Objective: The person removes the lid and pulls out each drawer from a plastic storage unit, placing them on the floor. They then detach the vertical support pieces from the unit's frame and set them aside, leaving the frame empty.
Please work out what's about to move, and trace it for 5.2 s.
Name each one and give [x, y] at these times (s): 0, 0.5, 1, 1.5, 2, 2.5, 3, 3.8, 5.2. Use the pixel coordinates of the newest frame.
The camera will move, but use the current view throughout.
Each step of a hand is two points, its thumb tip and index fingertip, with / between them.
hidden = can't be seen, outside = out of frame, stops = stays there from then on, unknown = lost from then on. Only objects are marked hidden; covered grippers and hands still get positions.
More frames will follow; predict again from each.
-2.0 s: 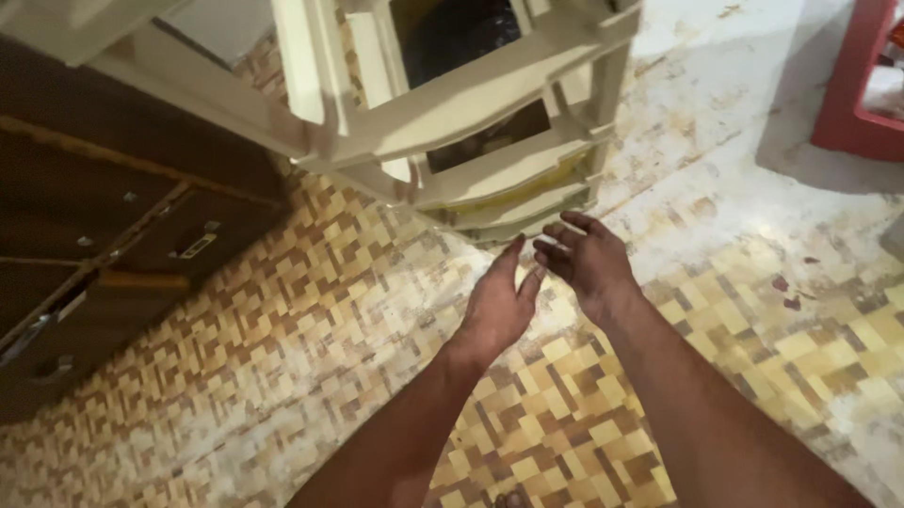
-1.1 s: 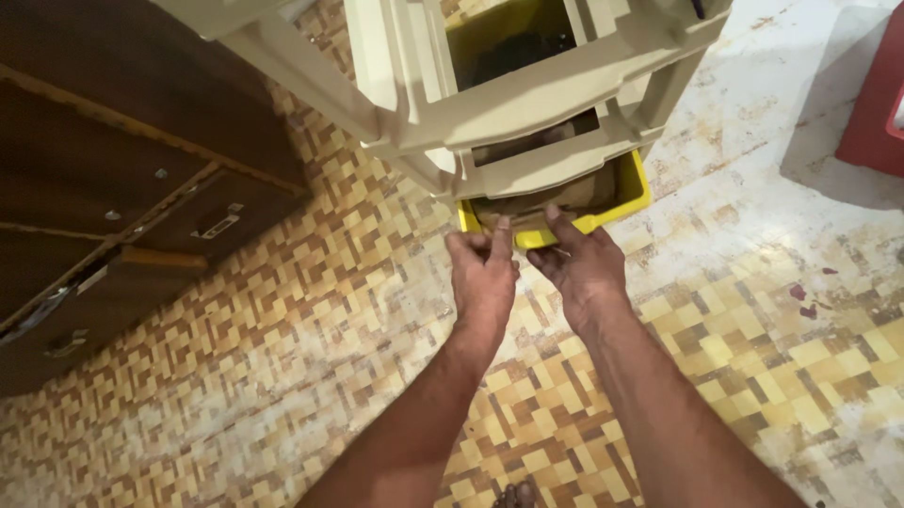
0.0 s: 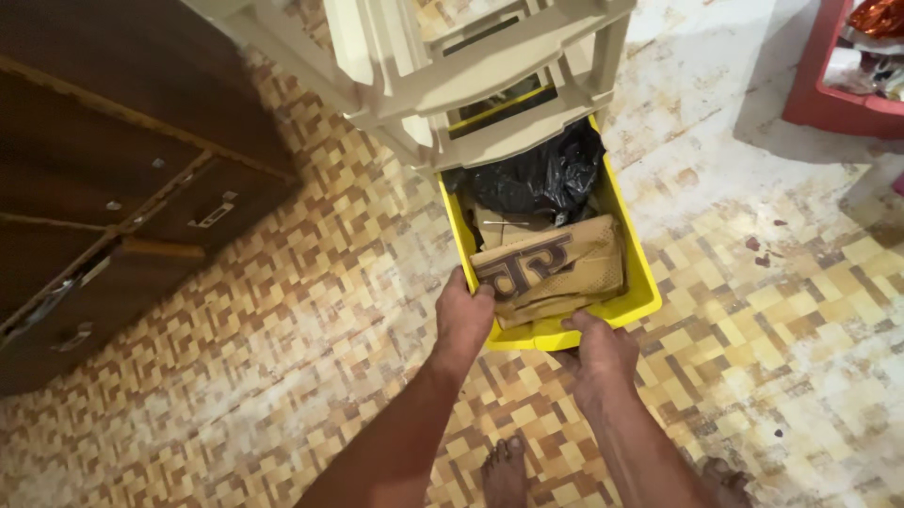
yellow plastic drawer: [544, 226] [553, 239] [559, 259] [590, 307] [709, 291] [781, 242] [804, 247] [835, 237] [835, 237]
green plastic drawer: [529, 203] [529, 203] [529, 203] [529, 203] [529, 203] [529, 203] [529, 203] [529, 203] [531, 240]
left hand: [485, 284]/[475, 265] [494, 243]/[448, 213] [536, 251]/[511, 218] [571, 276]/[546, 267] [678, 308]/[661, 270] [746, 312]/[733, 268] [746, 307]/[732, 266] [706, 305]/[692, 268] [525, 267]/[526, 235]
right hand: [571, 315]/[577, 307] [577, 335]/[586, 326] [595, 355]/[598, 355] [634, 409]/[639, 401] [751, 402]/[749, 396] [838, 339]/[829, 336] [865, 338]/[864, 335] [879, 295]/outside [544, 272]/[544, 274]

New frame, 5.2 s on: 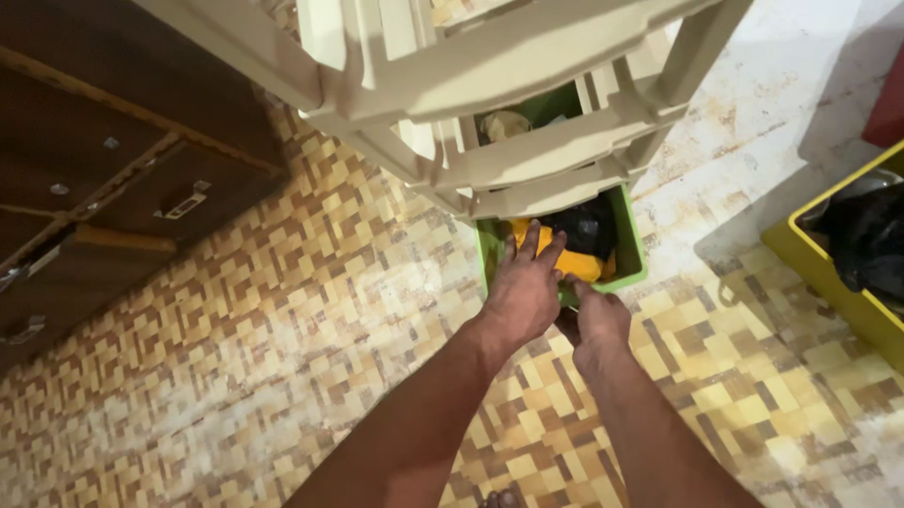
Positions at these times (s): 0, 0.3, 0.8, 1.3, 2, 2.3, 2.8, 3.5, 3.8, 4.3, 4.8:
green plastic drawer: [562, 240] [569, 265] [616, 317] [734, 344] outside outside outside outside outside stops
left hand: [560, 274]/[561, 235] [564, 295]/[568, 252] [590, 311]/[594, 260] [679, 330]/[701, 268] outside outside outside outside outside unknown
right hand: [579, 280]/[576, 282] [595, 330]/[595, 323] [653, 413]/[660, 404] [793, 453]/[790, 438] outside outside outside outside outside unknown

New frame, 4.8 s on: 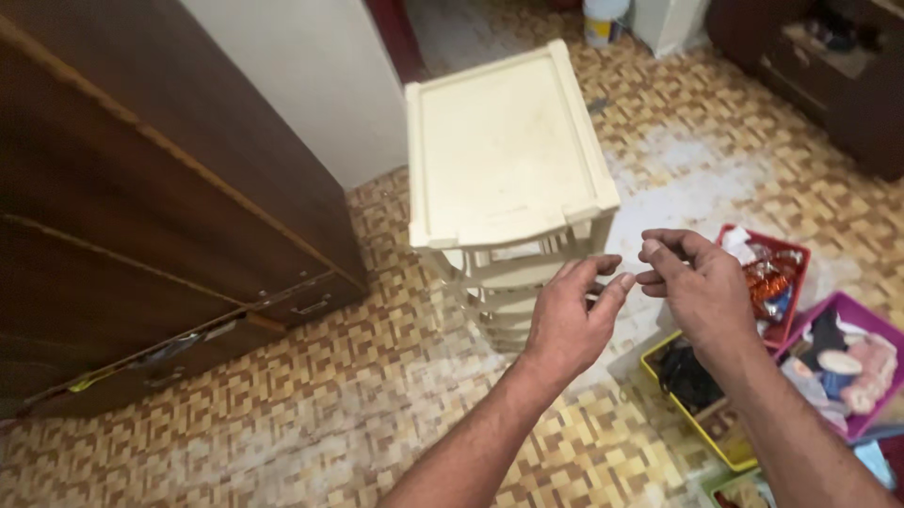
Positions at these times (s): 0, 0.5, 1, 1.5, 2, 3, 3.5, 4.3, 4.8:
cream plastic support post: [441, 268] [441, 268] [441, 268] [441, 268] [441, 268] [452, 267] [453, 266] [437, 260] [428, 249]
left hand: [630, 279]/[617, 260] [616, 273]/[588, 250] [620, 239]/[612, 234] [630, 230]/[629, 217] [630, 227]/[620, 205] [457, 239]/[434, 221] [458, 252]/[449, 232] [438, 250]/[431, 248] [421, 241]/[417, 234]
right hand: [651, 244]/[644, 238] [624, 182]/[637, 200] [591, 170]/[603, 191] [600, 163]/[605, 179] [605, 148]/[611, 165] [545, 183]/[598, 125] [489, 243]/[469, 198] [485, 231]/[455, 187] [483, 251]/[458, 193]

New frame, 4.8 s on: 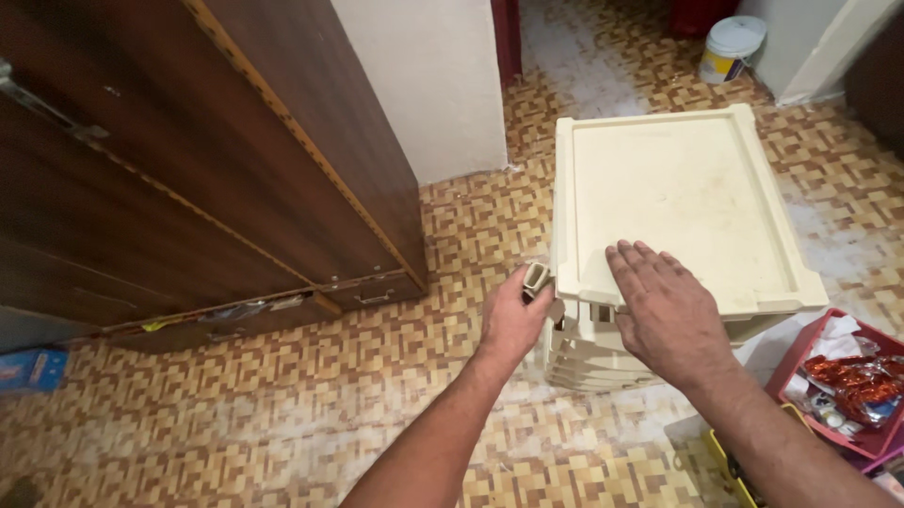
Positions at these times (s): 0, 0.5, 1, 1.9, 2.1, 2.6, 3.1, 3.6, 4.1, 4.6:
cream plastic lid: [675, 209] [670, 214] [669, 221] [700, 232] [703, 227] [702, 230] [696, 232] [683, 228] [674, 220] [665, 217]
cream plastic support post: [535, 282] [532, 234] [519, 211] [563, 176] [566, 171] [565, 176] [534, 188] [551, 211] [543, 207] [534, 174]
left hand: [553, 286]/[544, 274] [546, 232]/[541, 228] [538, 189]/[536, 200] [583, 170]/[575, 141] [586, 162]/[581, 145] [584, 166]/[576, 144] [557, 123]/[556, 144] [592, 163]/[585, 168] [588, 152]/[578, 165] [580, 144]/[575, 154]
right hand: [626, 315]/[614, 247] [626, 324]/[625, 251] [636, 225]/[656, 198] [614, 115]/[639, 129] [613, 108]/[643, 130] [623, 85]/[646, 126] [619, 90]/[648, 131] [652, 100]/[683, 105] [770, 163]/[774, 202] [787, 249]/[744, 270]

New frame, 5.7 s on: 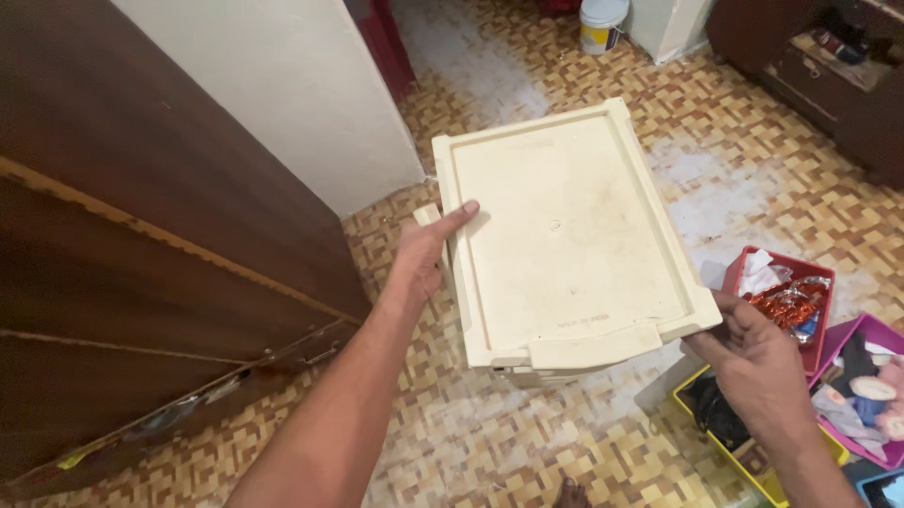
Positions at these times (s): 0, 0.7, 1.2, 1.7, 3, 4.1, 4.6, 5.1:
cream plastic lid: [562, 237] [571, 234] [578, 239] [574, 216] [367, 314] [413, 438] [431, 427] [423, 423]
cream plastic support post: [432, 229] [436, 219] [444, 270] [431, 256] [255, 412] [342, 507] [367, 491] [371, 491]
left hand: [472, 211]/[471, 212] [477, 208]/[472, 208] [484, 253]/[486, 242] [470, 243]/[477, 240] [275, 378]/[281, 363] [349, 476]/[341, 466] [360, 464]/[364, 465] [373, 469]/[374, 467]
right hand: [688, 331]/[689, 301] [687, 326]/[693, 304] [697, 326]/[702, 301] [695, 328]/[703, 290] [444, 384]/[467, 356] [455, 475]/[461, 468] [456, 455]/[461, 449] [457, 450]/[460, 443]

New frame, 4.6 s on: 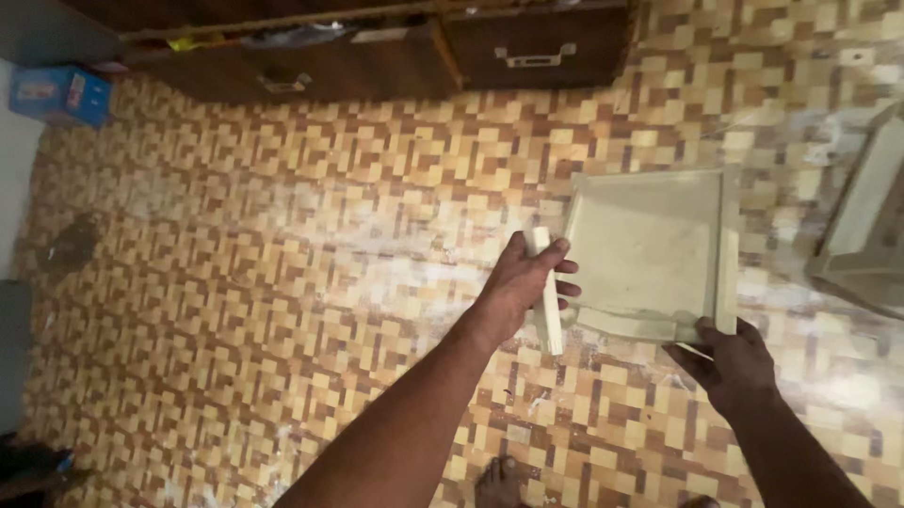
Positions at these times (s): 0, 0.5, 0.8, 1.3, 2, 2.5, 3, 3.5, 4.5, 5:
cream plastic lid: [654, 254] [625, 242] [623, 220] stops
cream plastic support post: [547, 291] [542, 293] [595, 275] outside hidden hidden hidden hidden [823, 61] [602, 230]
cream plastic support post: hidden hidden hidden hidden hidden hidden hidden hidden outside [609, 205]
left hand: [561, 242]/[553, 248] [568, 262]/[557, 260] [634, 241]/[614, 229] outside unknown
right hand: [702, 322]/[705, 316] [682, 312]/[685, 304] [735, 291]/[740, 266] unknown

